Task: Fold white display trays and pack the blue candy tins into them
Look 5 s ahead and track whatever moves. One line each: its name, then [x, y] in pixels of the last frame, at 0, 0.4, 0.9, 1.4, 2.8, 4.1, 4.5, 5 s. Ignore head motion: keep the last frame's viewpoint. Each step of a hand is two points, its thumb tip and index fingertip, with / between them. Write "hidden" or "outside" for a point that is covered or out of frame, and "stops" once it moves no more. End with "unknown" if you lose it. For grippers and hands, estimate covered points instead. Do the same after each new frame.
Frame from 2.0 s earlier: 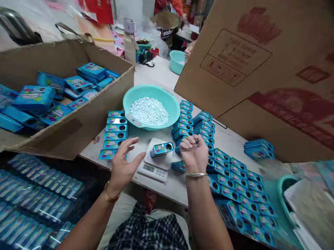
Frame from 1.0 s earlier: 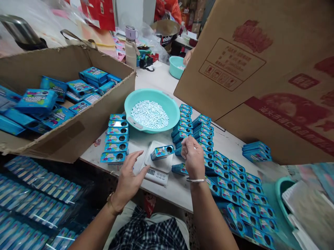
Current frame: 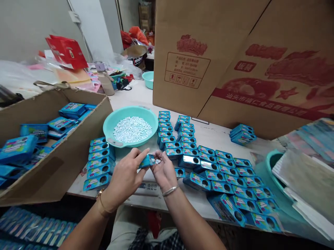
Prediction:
blue candy tin: [147, 161] [148, 160] [146, 161] [142, 164] [203, 196] [193, 191] stops
blue candy tin: [178, 173] [178, 173] [178, 173] [178, 173] [178, 173] [178, 173] [178, 173] [155, 163]
handful of white candies: [157, 161] [159, 161] [172, 158] hidden hidden [183, 157] [170, 153] [155, 148]
left hand: [147, 165]/[152, 148] [148, 166]/[153, 149] [147, 164]/[144, 155] [82, 191]/[85, 175] [196, 202]/[201, 187] [107, 187]/[105, 173] [131, 181]/[126, 163] [154, 163]/[149, 153]
right hand: [164, 148]/[160, 152] [165, 150]/[162, 152] [176, 146]/[172, 148] [176, 147]/[172, 151] [264, 176]/[253, 176] [182, 148]/[181, 148] [165, 137]/[163, 142] [158, 139]/[155, 146]

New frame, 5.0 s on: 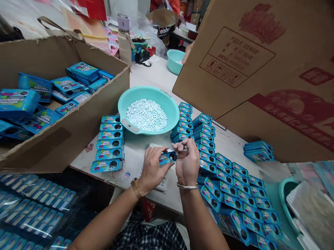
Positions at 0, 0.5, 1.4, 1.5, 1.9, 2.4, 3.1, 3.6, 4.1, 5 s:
blue candy tin: [167, 158] [166, 160] [166, 160] [167, 159] [181, 175] [185, 175] [184, 171] [167, 165] [160, 149] [160, 149]
handful of white candies: [184, 148] hidden hidden hidden [186, 166] [184, 167] [222, 173] [231, 180] [248, 189] [288, 232]
left hand: [173, 162]/[170, 149] [130, 166]/[120, 152] [162, 167]/[156, 148] [166, 165]/[163, 150] [173, 176]/[184, 165] [178, 178]/[185, 170] [187, 176]/[178, 159] [165, 170]/[156, 147] [125, 165]/[137, 142] [205, 198]/[193, 173]
right hand: [191, 138]/[184, 146] [208, 140]/[207, 147] [198, 145]/[193, 151] [203, 147]/[197, 153] [190, 157]/[190, 160] [190, 158]/[191, 161] [228, 165]/[232, 170] [235, 172]/[239, 177] [249, 177]/[254, 184] [292, 220]/[295, 227]

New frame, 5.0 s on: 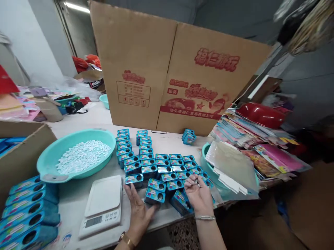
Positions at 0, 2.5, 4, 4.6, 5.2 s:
blue candy tin: hidden [157, 188] [98, 238] [100, 191] [100, 191]
left hand: [155, 201]/[131, 186] [170, 200]/[165, 178] [91, 246]/[89, 230] [56, 233]/[30, 226] outside

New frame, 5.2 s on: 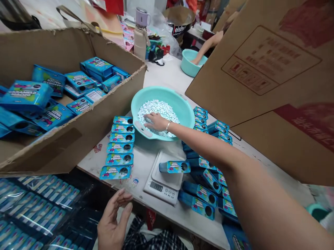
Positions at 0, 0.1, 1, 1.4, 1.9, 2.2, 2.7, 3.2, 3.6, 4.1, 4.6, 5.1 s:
blue candy tin: [175, 167] [175, 167] [175, 167] [179, 167] [181, 166] [182, 167] [182, 167] [184, 174] [182, 174] [182, 170] [186, 178] [185, 176]
handful of white candies: hidden hidden hidden [224, 171] [212, 164] [207, 163] [207, 163] [218, 164] [214, 164] [208, 163] [226, 166] [221, 165]
left hand: [130, 203]/[123, 190] [132, 204]/[127, 190] [168, 201]/[161, 179] [192, 182]/[191, 160] [192, 178]/[191, 163] [193, 177]/[191, 163] [193, 177]/[192, 164] [186, 179]/[181, 157] [187, 182]/[187, 161] [188, 179]/[189, 164] [181, 179]/[179, 160] [181, 180]/[180, 162]

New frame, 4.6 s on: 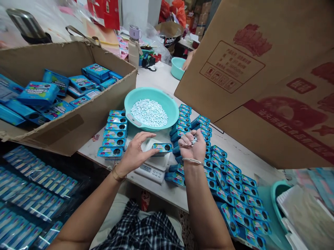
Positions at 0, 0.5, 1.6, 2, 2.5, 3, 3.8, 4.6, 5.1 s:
blue candy tin: [162, 149] [162, 149] [214, 197] [207, 192] stops
blue candy tin: [176, 179] [176, 179] [176, 179] [181, 188] [162, 151] [161, 150] [160, 148] [164, 148] [164, 148]
handful of white candies: [193, 141] [191, 141] [303, 215] [279, 197] [223, 163] [194, 147] [182, 141] [179, 140] [183, 139]
left hand: [159, 149]/[158, 136] [159, 151]/[159, 138] [202, 200]/[212, 186] [175, 195]/[182, 187] [161, 156]/[159, 141] [131, 154]/[115, 133] [161, 155]/[158, 134] [169, 153]/[169, 143] [168, 152]/[167, 141]
right hand: [199, 126]/[195, 133] [197, 127]/[193, 134] [309, 195]/[319, 209] [285, 179]/[292, 191] [228, 148]/[230, 155] [199, 135]/[198, 138] [187, 127]/[184, 132] [188, 126]/[179, 133] [191, 126]/[184, 134]

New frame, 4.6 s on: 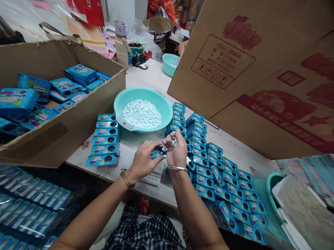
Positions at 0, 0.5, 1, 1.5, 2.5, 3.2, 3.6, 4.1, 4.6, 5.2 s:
handful of white candies: [173, 142] [177, 141] [193, 145] [181, 142] [178, 143] [172, 145] hidden hidden hidden hidden
left hand: [164, 156]/[163, 146] [162, 156]/[160, 144] [129, 153]/[127, 145] [154, 165]/[159, 156] [120, 166]/[121, 164] [127, 169]/[128, 166] [129, 170]/[130, 167] [125, 171]/[127, 168] [126, 176]/[125, 167] [124, 181]/[122, 171]
right hand: [181, 128]/[173, 136] [184, 127]/[178, 136] [196, 133]/[196, 139] [187, 128]/[181, 137] [185, 132]/[181, 140] [178, 134]/[175, 139] [182, 134]/[180, 137] [183, 115]/[182, 120] [136, 117]/[143, 120] [161, 95]/[162, 101]

